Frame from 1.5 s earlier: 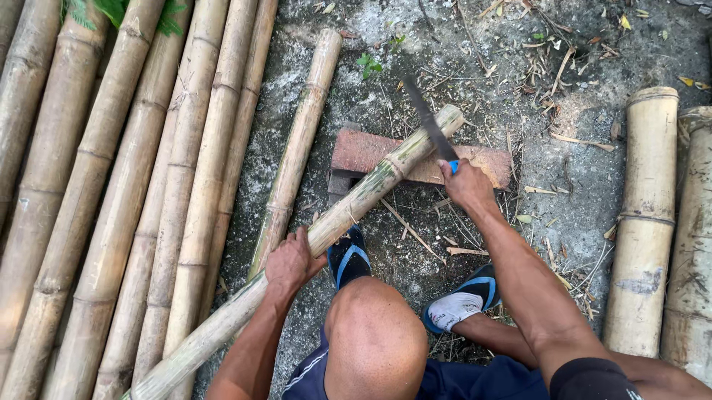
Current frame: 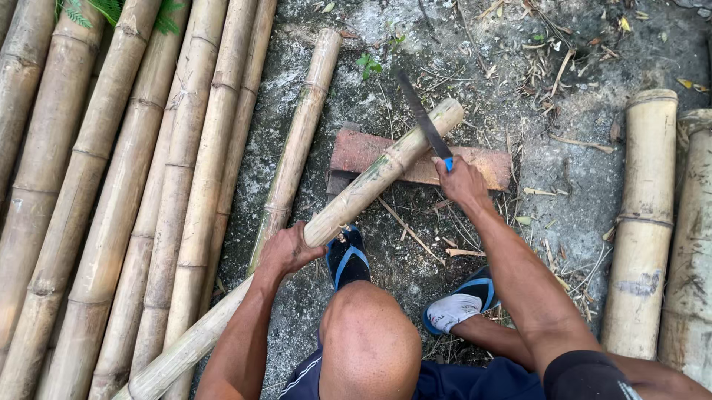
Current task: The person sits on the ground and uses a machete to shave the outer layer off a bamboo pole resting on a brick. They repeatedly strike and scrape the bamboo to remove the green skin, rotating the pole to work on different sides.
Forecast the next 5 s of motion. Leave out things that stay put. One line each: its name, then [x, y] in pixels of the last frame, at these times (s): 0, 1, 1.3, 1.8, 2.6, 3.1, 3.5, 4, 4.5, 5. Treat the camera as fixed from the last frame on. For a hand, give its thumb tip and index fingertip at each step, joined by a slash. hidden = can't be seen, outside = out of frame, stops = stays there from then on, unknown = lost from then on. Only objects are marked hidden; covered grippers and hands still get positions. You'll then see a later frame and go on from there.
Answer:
machete with blue handle: [428, 126] [406, 136] [344, 203] [339, 209] [351, 206] [336, 222] [347, 209] [347, 202] [486, 159] [450, 227]
bamboo pole with green patches: [298, 247] [294, 251] [290, 248] [295, 248] [299, 248] [297, 249] [299, 245] [291, 248] [292, 248] [349, 204]
left hand: [322, 255]/[304, 234] [327, 251]/[297, 232] [323, 251]/[292, 228] [328, 251]/[298, 229] [327, 250]/[301, 233] [327, 252]/[298, 232] [328, 250]/[298, 235] [325, 249]/[298, 235] [313, 264]/[296, 223] [380, 206]/[370, 165]
right hand: [434, 161]/[444, 173] [421, 168]/[440, 174] [377, 224]/[397, 214] [376, 230]/[397, 221] [378, 234]/[398, 223] [370, 242]/[390, 234] [383, 232]/[401, 230] [376, 237]/[395, 230] [470, 195]/[484, 201] [383, 235]/[390, 245]

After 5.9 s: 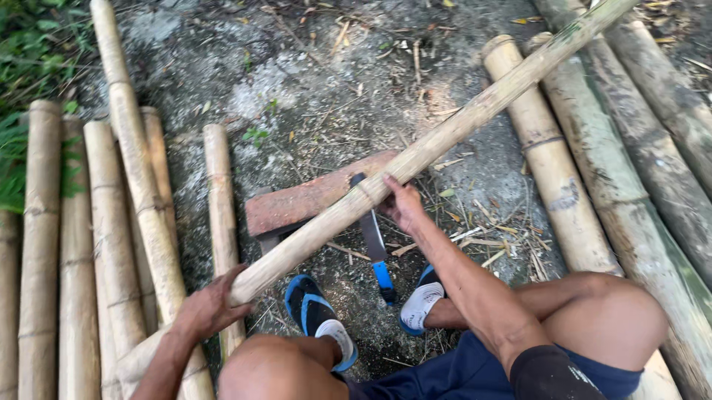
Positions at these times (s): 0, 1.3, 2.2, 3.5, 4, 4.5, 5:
machete with blue handle: [373, 236] [373, 236] [373, 236] [373, 236] [373, 236] [379, 225] [395, 200]
bamboo pole with green patches: [378, 187] [632, 68] hidden hidden hidden hidden hidden
long tan bamboo pole: [149, 206] [149, 206] [149, 206] [172, 287] [261, 177] [341, 111] [362, 120]
left hand: [254, 306]/[241, 261] [465, 227]/[461, 226] outside [265, 372]/[218, 366] [267, 333]/[235, 309] [318, 244]/[298, 230] [336, 260]/[323, 251]
right hand: [385, 176]/[386, 174] [483, 219]/[489, 212] [394, 222]/[393, 224] [217, 304]/[223, 296] [270, 229]/[274, 225] [379, 229]/[396, 224] [394, 239]/[404, 237]

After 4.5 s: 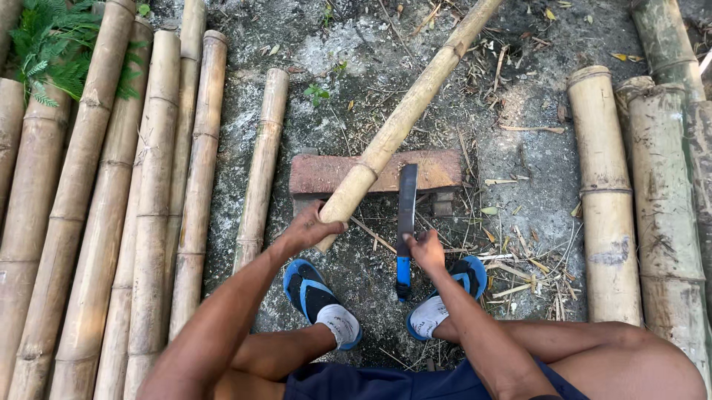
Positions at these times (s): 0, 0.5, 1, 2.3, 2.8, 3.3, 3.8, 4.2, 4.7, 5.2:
machete with blue handle: [406, 228] [431, 208] [348, 237] [350, 245] [358, 242] [431, 164] [366, 219] [435, 153] [373, 206] [437, 152]
long tan bamboo pole: [414, 106] [432, 121] [430, 127] [434, 115] [453, 106] [428, 119] [430, 112] [419, 118] [404, 120] [401, 131]
left hand: [342, 229]/[326, 208] [355, 249]/[343, 236] [373, 270]/[354, 255] [375, 270]/[371, 261] [377, 276]/[375, 267] [370, 281]/[369, 272] [374, 282]/[349, 251] [371, 284]/[352, 264] [372, 280]/[362, 266] [374, 284]/[356, 263]
right hand: [404, 231]/[423, 232] [416, 246]/[426, 247] [405, 250]/[413, 237] [418, 243]/[420, 232] [420, 239]/[419, 232] [446, 209]/[458, 204] [396, 253]/[411, 239] [435, 194]/[454, 201] [398, 238]/[420, 231] [444, 184]/[464, 192]

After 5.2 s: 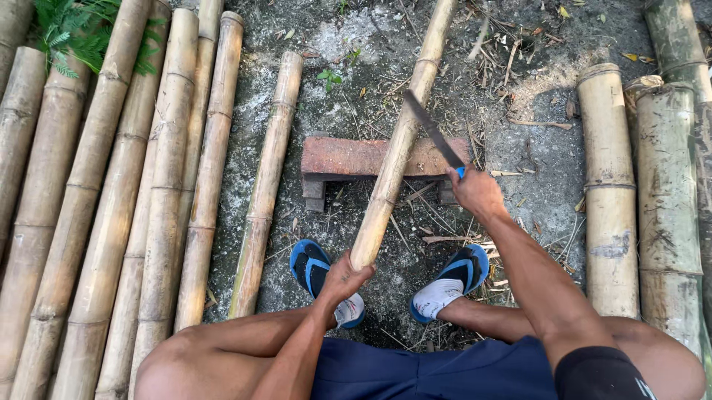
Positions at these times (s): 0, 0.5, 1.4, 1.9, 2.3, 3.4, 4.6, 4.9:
machete with blue handle: [437, 138] [396, 156] [385, 171] [388, 165] [344, 232] [355, 204] [364, 183] [343, 209]
long tan bamboo pole: [412, 111] [402, 109] [400, 102] [400, 101] [396, 100] [393, 105] [388, 101] [385, 104]
right hand: [441, 170]/[460, 179] [413, 190]/[430, 196] [409, 201]/[426, 201] [405, 190]/[425, 194] [384, 247]/[402, 235] [386, 230]/[405, 220] [393, 208]/[411, 208] [380, 230]/[398, 222]

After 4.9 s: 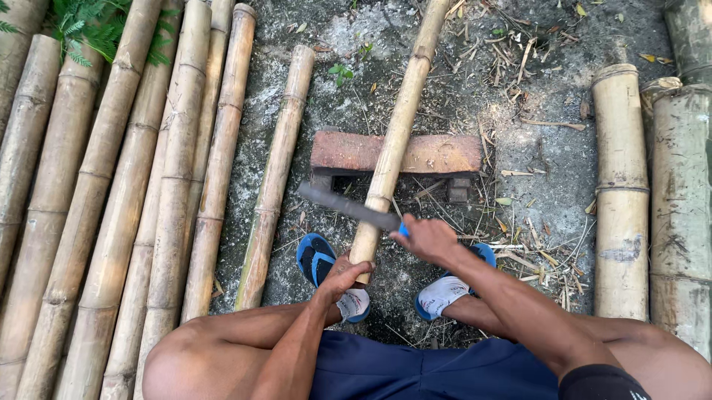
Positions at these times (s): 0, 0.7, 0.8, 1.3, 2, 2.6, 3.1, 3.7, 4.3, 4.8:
machete with blue handle: [359, 211] [383, 179] [351, 221] [344, 237] [407, 158] [389, 175] [421, 159] [352, 135] [381, 163] [383, 170]
long tan bamboo pole: [406, 108] [405, 106] [402, 108] [401, 110] [412, 115] [408, 112] [414, 113] [344, 106] [366, 144] [371, 168]
left hand: [373, 265]/[369, 256] [374, 271]/[352, 246] [374, 270]/[353, 248] [373, 269]/[367, 256] [381, 276]/[376, 262] [374, 270]/[375, 262] [373, 259]/[363, 249] [279, 246]/[258, 194] [308, 262]/[280, 234] [325, 247]/[307, 217]
right hand: [396, 233]/[415, 227] [400, 214]/[418, 215] [391, 240]/[410, 234] [386, 246]/[404, 235] [418, 185]/[437, 192] [410, 204]/[429, 206] [435, 190]/[455, 192] [385, 181]/[397, 164] [411, 203]/[420, 188] [402, 208]/[418, 199]

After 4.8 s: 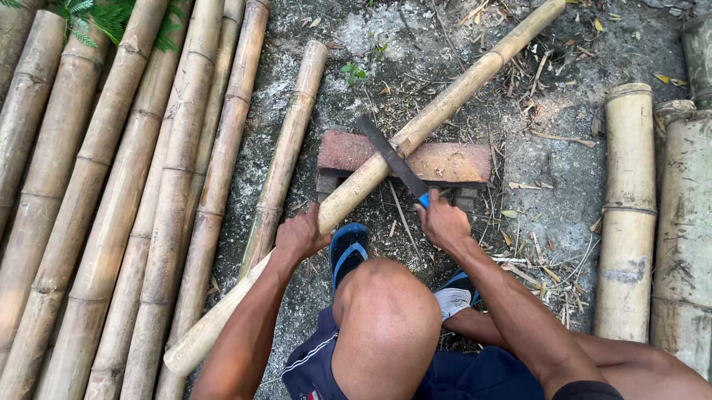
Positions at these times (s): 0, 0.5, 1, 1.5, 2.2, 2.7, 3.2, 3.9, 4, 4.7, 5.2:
machete with blue handle: [397, 164] [362, 177] [365, 173] [411, 149] [385, 150] [378, 156] [387, 145] [345, 190] [335, 223] [331, 221] [326, 224]
long tan bamboo pole: [384, 161] [377, 169] [380, 169] [381, 163] [376, 160] [372, 169] [375, 168] [372, 167] stops
left hand: [330, 238]/[314, 205] [329, 259]/[307, 226] [326, 267]/[309, 233] [321, 265]/[306, 225] [329, 260]/[307, 228] [325, 268]/[312, 245] [329, 265]/[321, 246] [326, 260]/[323, 255] [325, 260]/[323, 256] [326, 262]/[305, 228] [326, 269]/[311, 242]
right hand: [413, 206]/[430, 197] [389, 209]/[408, 203] [396, 204]/[414, 197] [431, 180]/[450, 180] [402, 178]/[423, 182] [399, 184]/[418, 188] [406, 169]/[425, 175] [382, 215]/[401, 209] [381, 218]/[401, 211] [379, 215]/[399, 209] [373, 225]/[391, 215]

